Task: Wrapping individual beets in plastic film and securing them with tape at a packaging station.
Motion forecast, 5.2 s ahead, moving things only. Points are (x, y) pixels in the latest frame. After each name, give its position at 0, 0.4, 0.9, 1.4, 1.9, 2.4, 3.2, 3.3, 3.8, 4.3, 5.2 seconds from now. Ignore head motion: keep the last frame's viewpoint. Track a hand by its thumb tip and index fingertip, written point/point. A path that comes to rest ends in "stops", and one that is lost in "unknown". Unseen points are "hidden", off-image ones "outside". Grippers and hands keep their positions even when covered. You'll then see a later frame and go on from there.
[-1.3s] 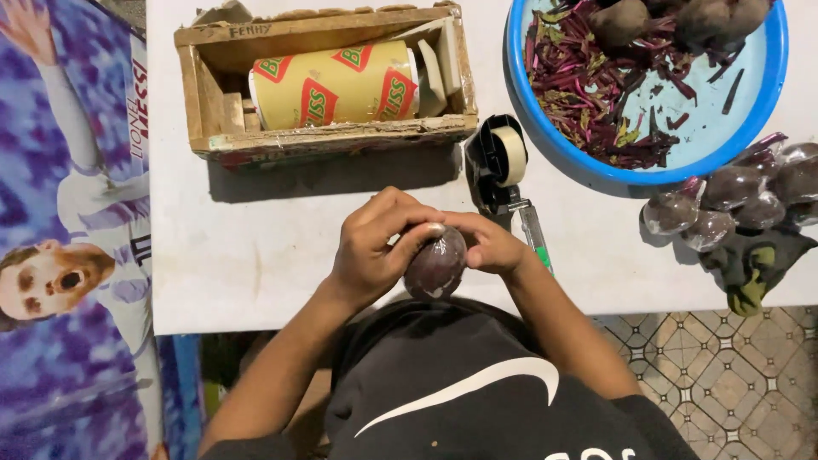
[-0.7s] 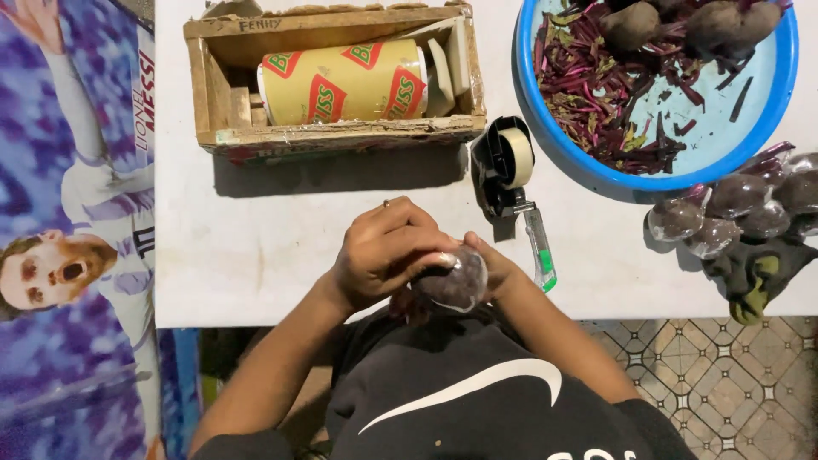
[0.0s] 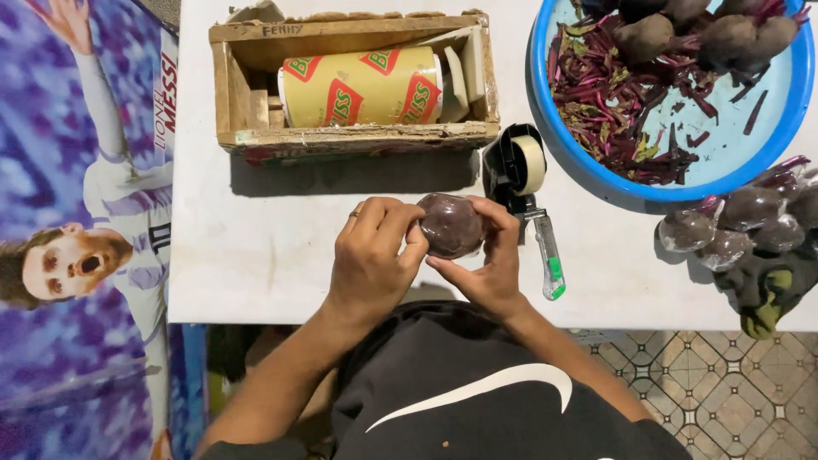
plastic-wrapped beet: (450, 225) (456, 223) (471, 222) (516, 140) (558, 100) (558, 105) (553, 104) (552, 106) (532, 126) (515, 135) (513, 145)
strip of clear tape: hidden hidden hidden hidden hidden (534, 204) (529, 227) (527, 229) (541, 228) hidden hidden
left hand: (407, 220)/(420, 215) (434, 221)/(419, 197) (454, 216)/(466, 206) (513, 154)/(495, 113) (568, 127)/(539, 82) (568, 133)/(539, 86) (562, 128)/(534, 86) (560, 130)/(532, 88) (528, 142)/(509, 101) (520, 151)/(493, 112) (520, 176)/(491, 119)
right hand: (427, 261)/(479, 204) (429, 255)/(492, 210) (443, 252)/(507, 210) (536, 216)/(552, 196) (526, 209)/(522, 208) (540, 221)/(530, 227) (529, 231)/(525, 243) (526, 235)/(522, 250) (554, 239)/(539, 213) (522, 184)/(535, 155) (510, 177)/(534, 169)

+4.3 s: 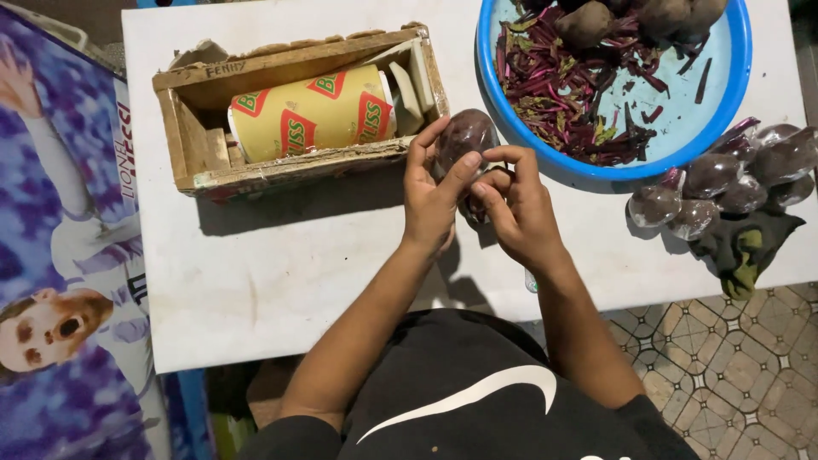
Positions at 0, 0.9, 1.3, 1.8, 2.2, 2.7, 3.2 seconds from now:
plastic-wrapped beet: (465, 141) (464, 150) (455, 161) (452, 166) stops
left hand: (472, 155)/(442, 121) (475, 180)/(440, 128) (447, 193)/(433, 140) (450, 188)/(428, 145) (437, 185)/(425, 142) (437, 180)/(424, 137) (443, 195)/(437, 148)
right hand: (479, 188)/(486, 158) (467, 182)/(490, 170) (464, 193)/(477, 174) (456, 201)/(469, 183) (459, 202)/(481, 181) (466, 200)/(494, 167) (467, 190)/(496, 175)

